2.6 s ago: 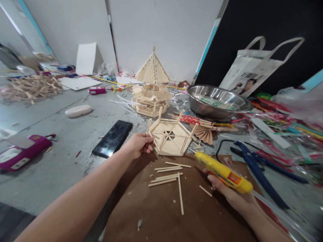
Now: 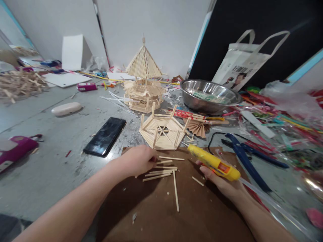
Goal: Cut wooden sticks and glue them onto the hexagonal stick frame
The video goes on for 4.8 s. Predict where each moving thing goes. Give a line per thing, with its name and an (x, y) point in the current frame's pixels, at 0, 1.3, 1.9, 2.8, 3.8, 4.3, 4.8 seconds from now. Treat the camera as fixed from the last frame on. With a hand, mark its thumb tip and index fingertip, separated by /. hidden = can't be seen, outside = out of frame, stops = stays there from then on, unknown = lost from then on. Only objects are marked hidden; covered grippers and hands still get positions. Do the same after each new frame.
yellow hot glue gun: (216, 163) (215, 164) (215, 164) (219, 166) (210, 175) stops
thin wooden stick: (164, 162) (146, 139) (146, 140) (160, 141) (174, 151) stops
left hand: (152, 163)/(153, 165) (151, 136)/(145, 142) (151, 137)/(147, 141) (161, 148)/(160, 152) (170, 158)/(167, 163) (170, 160)/(171, 162) (169, 160)/(171, 162)
right hand: (201, 167)/(199, 162) (201, 168)/(198, 163) (201, 167)/(197, 162) (202, 169)/(200, 164) (196, 181)/(198, 178) stops

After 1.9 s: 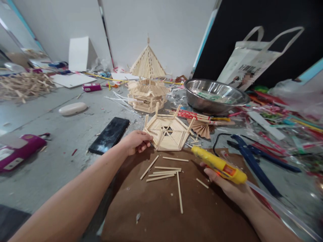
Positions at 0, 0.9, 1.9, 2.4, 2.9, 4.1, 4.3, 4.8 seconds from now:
yellow hot glue gun: (221, 166) (226, 168) (216, 178) (215, 178) (215, 179) (222, 174) (224, 173) (229, 166)
thin wooden stick: (150, 140) (163, 142) (178, 151) stops
left hand: (155, 137)/(151, 141) (165, 149)/(164, 152) (174, 159)/(170, 164) (174, 161)/(175, 163) (173, 161)/(175, 163) (174, 161)/(173, 165) stops
right hand: (206, 169)/(202, 164) (208, 171)/(205, 166) (201, 183)/(203, 180) (200, 184)/(203, 180) (200, 185)/(204, 181) (205, 179)/(216, 183) (206, 177)/(216, 181) (213, 168)/(216, 171)

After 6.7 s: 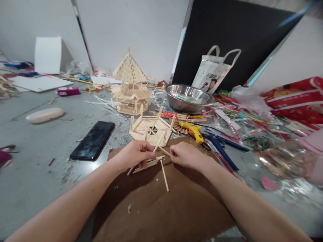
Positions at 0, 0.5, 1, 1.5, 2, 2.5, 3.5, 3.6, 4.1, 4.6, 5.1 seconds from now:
thin wooden stick: (166, 151) (167, 148) (167, 146) (173, 146) (179, 142) stops
thin wooden stick: (151, 163) (151, 163) (151, 163) (151, 163) (151, 163) (153, 157) (166, 139) (169, 141) (166, 148) stops
thin wooden stick: (145, 168) (145, 168) (145, 168) (145, 168) (145, 168) (148, 170) (159, 180) stops
left hand: (157, 156)/(155, 157) (161, 157)/(157, 157) (162, 159)/(159, 160) (157, 153)/(155, 154) (154, 148)/(151, 148) (153, 150)/(153, 151) (155, 149)/(154, 150) (157, 151)/(155, 152) (162, 156)/(158, 158) (163, 158)/(160, 160) (164, 159)/(160, 161)
right hand: (173, 155)/(174, 158) (164, 151)/(165, 154) (163, 153)/(163, 155) (171, 149)/(172, 152) (165, 158)/(165, 159) (161, 163)/(161, 162) (169, 148)/(166, 147) (168, 148)/(167, 149) (163, 153)/(163, 155) (162, 154)/(163, 157) (162, 155)/(162, 158)

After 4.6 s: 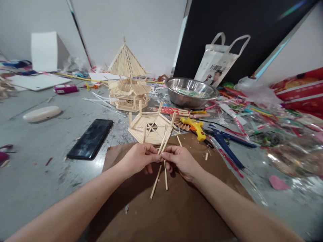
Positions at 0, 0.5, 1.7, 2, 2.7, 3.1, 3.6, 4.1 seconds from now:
thin wooden stick: (163, 143) (163, 144) (168, 152) (168, 152) (169, 149) stops
thin wooden stick: (165, 143) (165, 145) (171, 153) (171, 153) (171, 151) stops
left hand: (163, 156)/(159, 158) (163, 158)/(159, 159) (164, 166)/(162, 165) (165, 166)/(163, 165) (165, 162)/(162, 161) (163, 157)/(161, 160) (161, 158)/(160, 161) (161, 158)/(160, 163)
right hand: (162, 153)/(162, 156) (161, 154)/(161, 156) (174, 146)/(170, 144) stops

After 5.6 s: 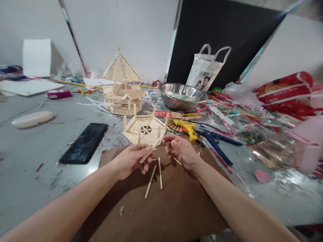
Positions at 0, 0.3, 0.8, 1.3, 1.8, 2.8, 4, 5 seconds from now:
blue cutting pliers: (210, 138) (210, 138) (213, 138) (225, 132) (227, 120) (183, 123) (165, 144) (166, 146)
thin wooden stick: (151, 150) (145, 147) (154, 148) (154, 149) (149, 143) (146, 137) (150, 143) (149, 146)
thin wooden stick: (152, 151) (146, 148) (155, 149) (155, 150) (150, 144) (147, 138) (151, 144) (150, 147)
left hand: (153, 148)/(152, 155) (151, 145)/(148, 152) (151, 151)/(151, 155) (151, 151)/(152, 154) (148, 146)/(147, 148) (146, 141)/(145, 143) (144, 147)/(145, 146) (147, 149)/(147, 150)
right hand: (170, 142)/(165, 138) (199, 126)/(198, 126) (210, 144)/(214, 143) (230, 137)/(232, 134) (224, 132)/(221, 130) (187, 145)/(188, 137) (176, 158)/(166, 139) (176, 160)/(167, 144)

